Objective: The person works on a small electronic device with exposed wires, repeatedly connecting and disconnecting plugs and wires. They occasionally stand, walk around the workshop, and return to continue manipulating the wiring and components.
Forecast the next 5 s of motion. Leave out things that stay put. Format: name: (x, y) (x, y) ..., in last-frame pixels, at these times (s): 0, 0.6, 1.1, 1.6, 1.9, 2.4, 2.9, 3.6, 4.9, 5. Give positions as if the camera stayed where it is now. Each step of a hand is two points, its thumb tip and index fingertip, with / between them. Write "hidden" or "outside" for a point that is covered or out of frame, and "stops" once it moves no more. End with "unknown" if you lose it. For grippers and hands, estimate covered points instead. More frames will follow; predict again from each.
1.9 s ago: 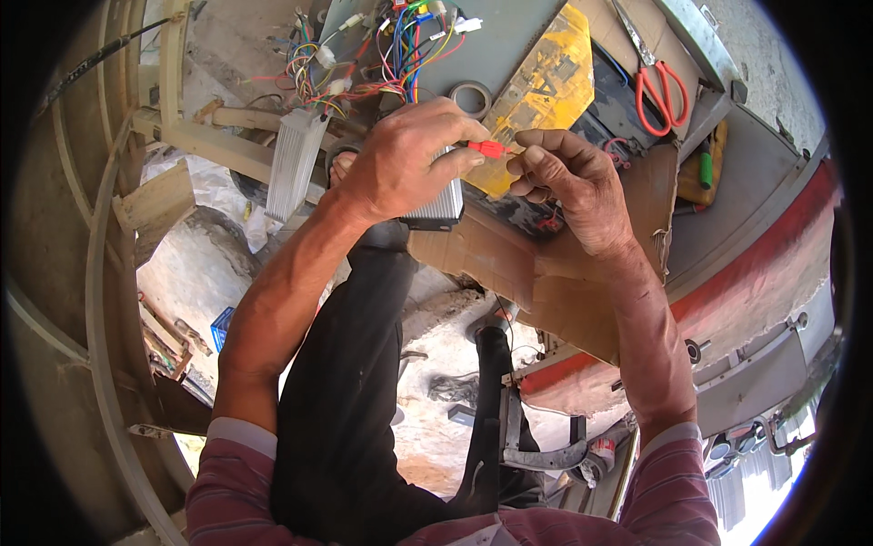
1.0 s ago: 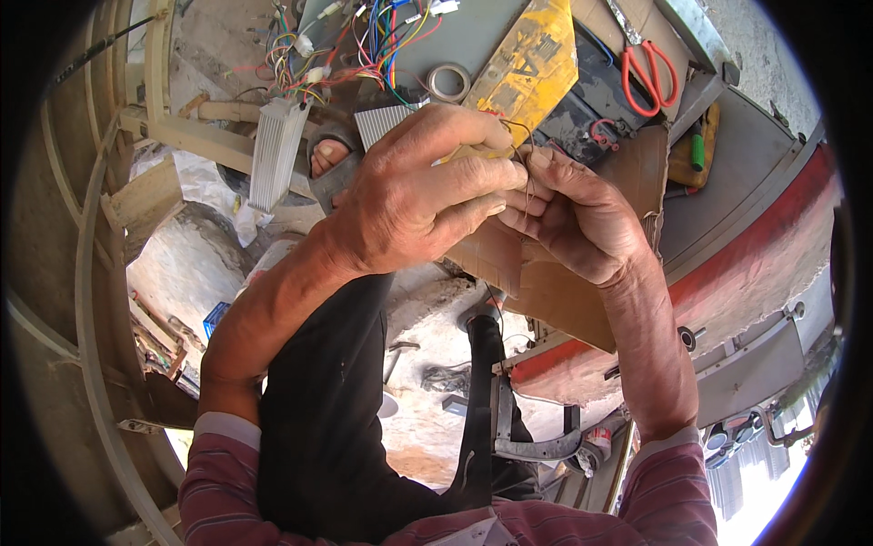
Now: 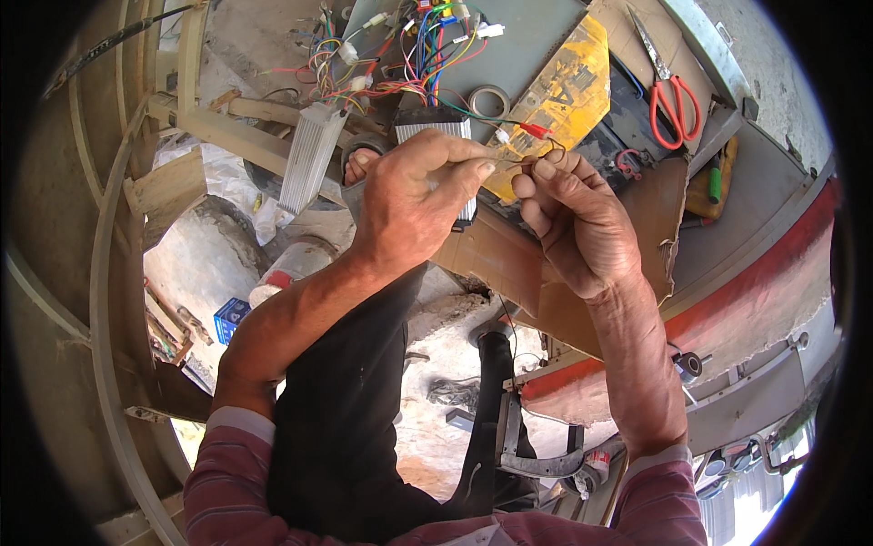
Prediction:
thin wire lead with red plug: (535, 132) (536, 119) (536, 120) (532, 132) (535, 129) (537, 128) (534, 128) (536, 128) (426, 99) (440, 104)
left hand: (480, 168)/(488, 155) (474, 158)/(494, 163) (484, 164)/(499, 156) (476, 161)/(489, 148) (478, 163)/(493, 147) (486, 166)/(497, 142) (479, 168)/(485, 154) (481, 169)/(485, 160) (425, 60)/(425, 72) (435, 65)/(434, 72)
right hand: (550, 165)/(540, 158) (537, 162)/(544, 159) (541, 151)/(531, 147) (545, 152)/(526, 146) (535, 152)/(529, 154) (532, 148)/(534, 154) (526, 153)/(528, 156) (521, 148)/(509, 164) (656, 490)/(648, 483) (658, 485)/(654, 478)

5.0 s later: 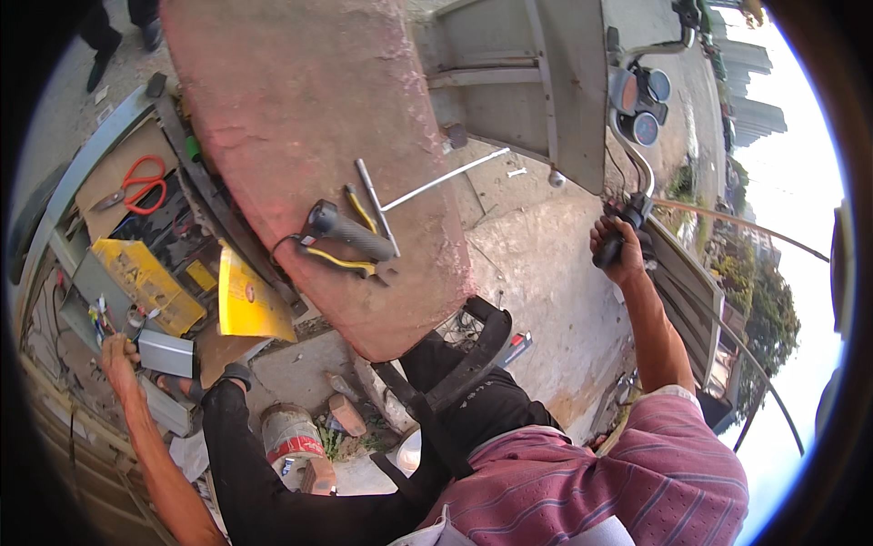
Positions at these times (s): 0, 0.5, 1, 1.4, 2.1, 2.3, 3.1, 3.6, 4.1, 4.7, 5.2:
thin wire lead with red plug: (137, 338) (159, 304) (162, 302) (164, 299) (161, 301) (160, 303) (158, 302) (157, 304) (157, 305) (156, 302) (140, 300)
black handlebar throttle grip: (612, 243) (615, 236) (616, 228) (615, 228) (618, 227) (617, 228) (617, 227) stops
left hand: (117, 334)/(122, 334) (141, 304)/(147, 305) (149, 312)/(153, 308) (152, 312)/(154, 306) (148, 310)/(151, 308) (142, 307)/(150, 308) (141, 307)/(148, 307) (140, 308)/(148, 308) (140, 308)/(148, 308) (141, 316)/(147, 315) (124, 324)/(130, 321)
right hand: (617, 222)/(606, 223) (616, 204)/(617, 212) (617, 200)/(615, 210) (617, 200)/(613, 210) (618, 199)/(610, 209) (618, 199)/(610, 210) (620, 196)/(608, 209) (620, 194)/(606, 209) (621, 193)/(605, 209) (616, 193)/(606, 215) (629, 197)/(623, 211)

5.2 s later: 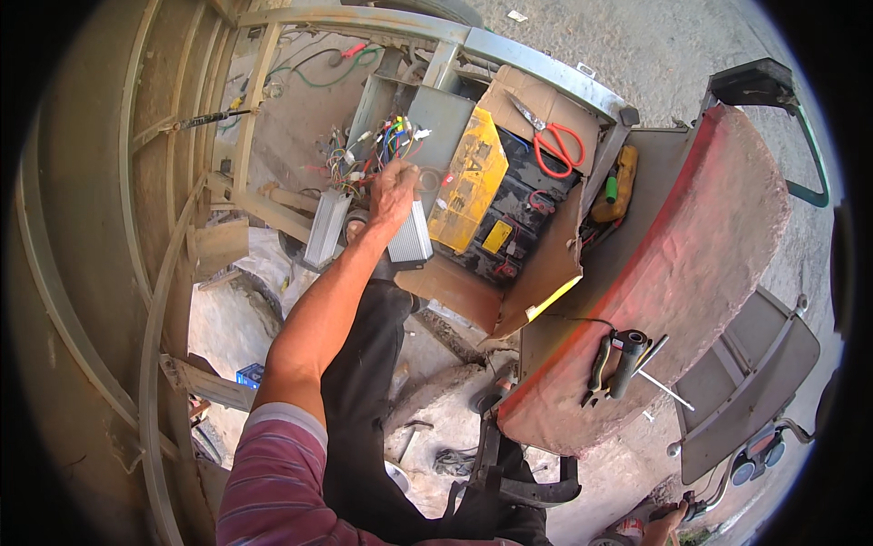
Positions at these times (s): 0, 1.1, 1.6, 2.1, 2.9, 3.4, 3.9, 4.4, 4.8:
thin wire lead with red plug: (447, 180) (436, 204) (395, 221) (396, 212) (396, 209) (388, 206) (397, 199) (416, 200) (427, 202)
bundle of multicolored wires with plugs: (394, 142) (394, 142) (394, 142) (394, 142) (394, 142) (394, 142) (394, 142) (399, 153) (404, 160)
left hand: (415, 168)/(417, 173) (410, 230)/(411, 229) (373, 227)/(375, 223) (366, 183)/(381, 181) (392, 193)/(396, 183) (381, 177)/(382, 176) (356, 143)/(363, 147) (392, 147)/(391, 149) (399, 172)/(398, 165)
right hand: (688, 503)/(677, 507) (687, 441)/(683, 446) (398, 225)/(400, 216) (395, 200)/(400, 204) (400, 187)/(404, 196) (390, 188)/(391, 198) (404, 172)/(405, 185) (432, 171)/(429, 184) (450, 174)/(444, 186)

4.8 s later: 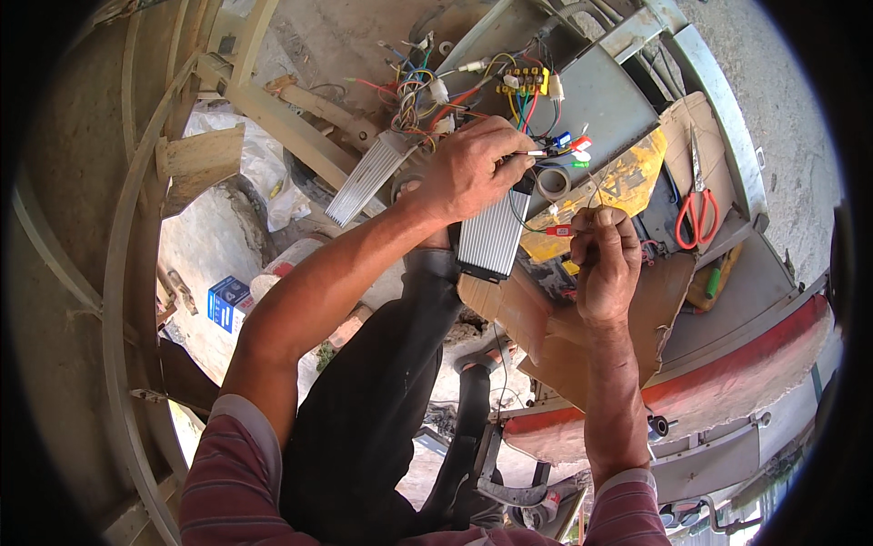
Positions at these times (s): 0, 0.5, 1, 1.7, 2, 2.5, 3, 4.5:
thin wire lead with red plug: (558, 231) (561, 231) (563, 233) (568, 233) (569, 234) (570, 238) (573, 237) (549, 148)
bundle of multicolored wires with plugs: (543, 147) (534, 125) (515, 134) stops
white connector on yellow and black wires: (472, 66) (472, 66) (492, 62) (467, 52) (462, 51) (477, 36) (479, 63) (515, 95)
left hand: (525, 158)/(527, 146) (505, 97)/(506, 94) (501, 74)/(500, 67) (480, 60)/(488, 49) (474, 56)/(482, 47) (483, 34)/(481, 36) (473, 56)/(474, 55) (513, 88)/(518, 85)
right hand: (607, 213)/(590, 222) (609, 217)/(594, 223) (609, 219)/(595, 225) (615, 221)/(600, 227) (615, 224)/(602, 228) (616, 229)/(603, 234) (618, 230)/(606, 233) (538, 100)/(537, 105)

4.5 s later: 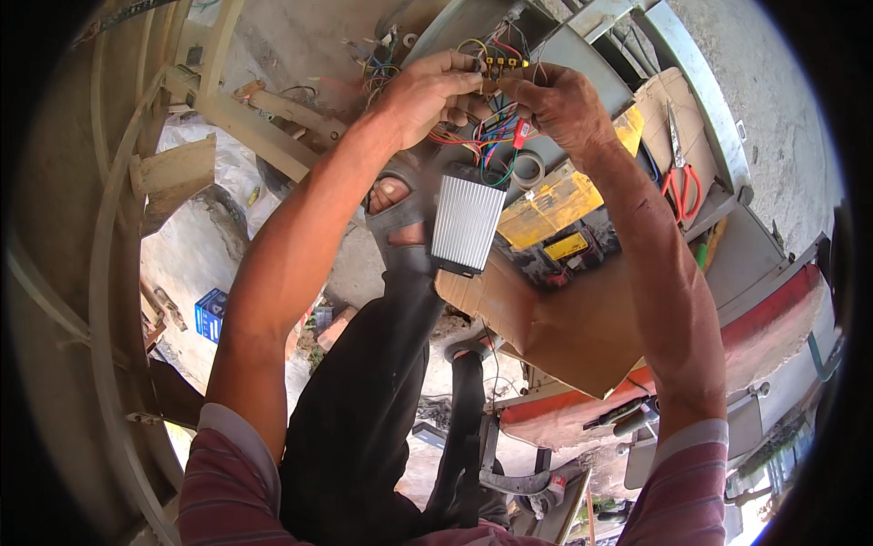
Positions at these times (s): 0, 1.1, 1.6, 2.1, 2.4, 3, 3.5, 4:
thin wire lead with red plug: (521, 134) hidden hidden (511, 136) (507, 135) (521, 118) (511, 119) (498, 118)
white connector on yellow and black wires: (483, 82) (482, 81) (478, 77) (467, 70) (459, 66) (444, 58) (451, 51) (482, 54)
left hand: (480, 76)/(486, 72) (479, 71)/(481, 81) (474, 69)/(471, 77) (475, 69)/(473, 78) (474, 79)/(477, 77) (464, 82)/(461, 76) (445, 63)/(463, 45) (473, 62)/(484, 53)
right hand: (507, 86)/(506, 91) (474, 92)/(497, 90) (484, 88)/(497, 93) (503, 74)/(494, 94) (500, 68)/(498, 95) (517, 55)/(503, 81) (507, 55)/(500, 76) (495, 57)/(493, 77)

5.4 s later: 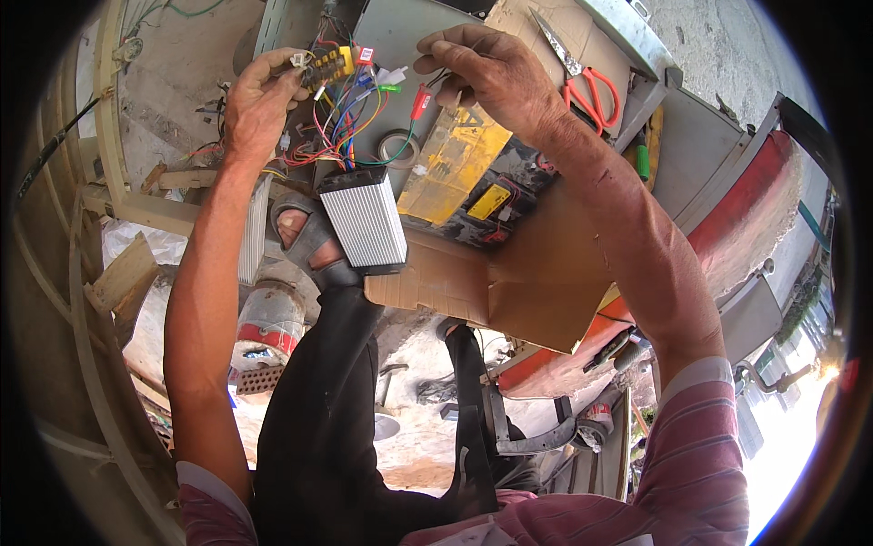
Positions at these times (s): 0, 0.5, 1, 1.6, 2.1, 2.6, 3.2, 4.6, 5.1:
thin wire lead with red plug: (421, 102) (430, 130) (430, 130) (430, 130) (430, 130) (430, 130) (430, 130) hidden hidden
white connector on yellow and black wires: (299, 59) (295, 59) (294, 73) (288, 87) hidden hidden hidden hidden hidden
left hand: (296, 71)/(301, 56) (297, 72)/(299, 58) (278, 87)/(274, 61) (298, 154)/(310, 144) (335, 259)/(351, 256) (322, 390)/(331, 379) (447, 407)/(451, 405) (329, 367)/(330, 367) (276, 348)/(272, 348)
right hand: (437, 48)/(425, 54) (648, 171)/(640, 155) (673, 224)/(678, 215) (674, 213)/(678, 207) (669, 195)/(675, 182) (665, 178)/(669, 159) (665, 168)/(671, 149) unknown

